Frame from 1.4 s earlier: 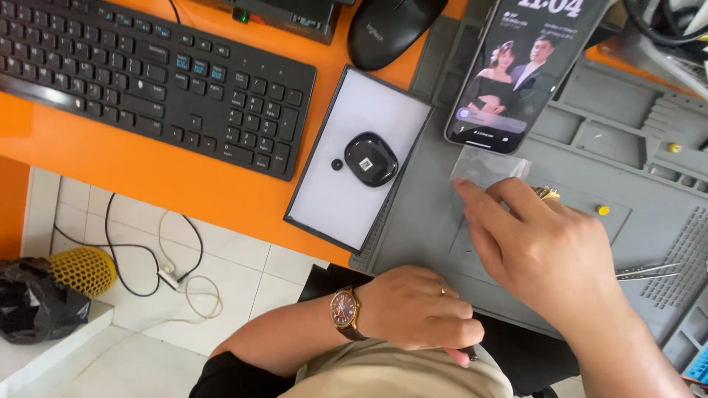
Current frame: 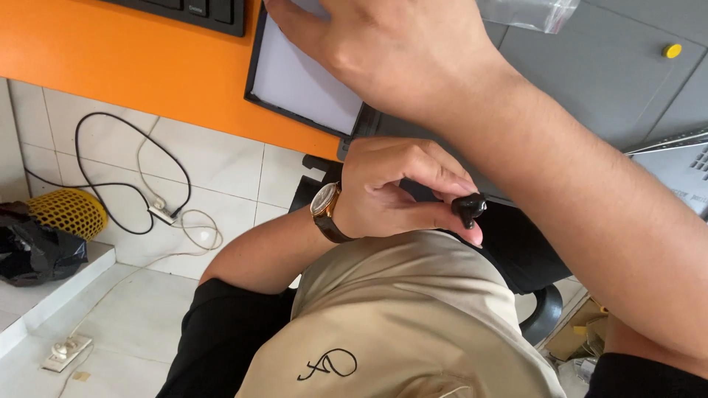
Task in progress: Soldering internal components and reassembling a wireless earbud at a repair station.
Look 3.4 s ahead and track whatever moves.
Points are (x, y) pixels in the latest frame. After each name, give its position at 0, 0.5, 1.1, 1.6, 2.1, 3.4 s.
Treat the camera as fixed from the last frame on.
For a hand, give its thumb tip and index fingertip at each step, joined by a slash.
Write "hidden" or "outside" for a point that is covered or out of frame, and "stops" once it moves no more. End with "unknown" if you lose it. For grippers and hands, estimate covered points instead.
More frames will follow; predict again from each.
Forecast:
black wireless earbud: (469, 207) (466, 199) (474, 195) (494, 191) (498, 192) (497, 209)
small black silicone ear tip: hidden hidden (509, 62) (528, 186) (526, 189) hidden
left hand: (475, 229)/(460, 191) (474, 243)/(449, 185) (476, 219)/(465, 175) (491, 200)/(490, 169) (497, 194)/(497, 168) (489, 209)/(501, 194)

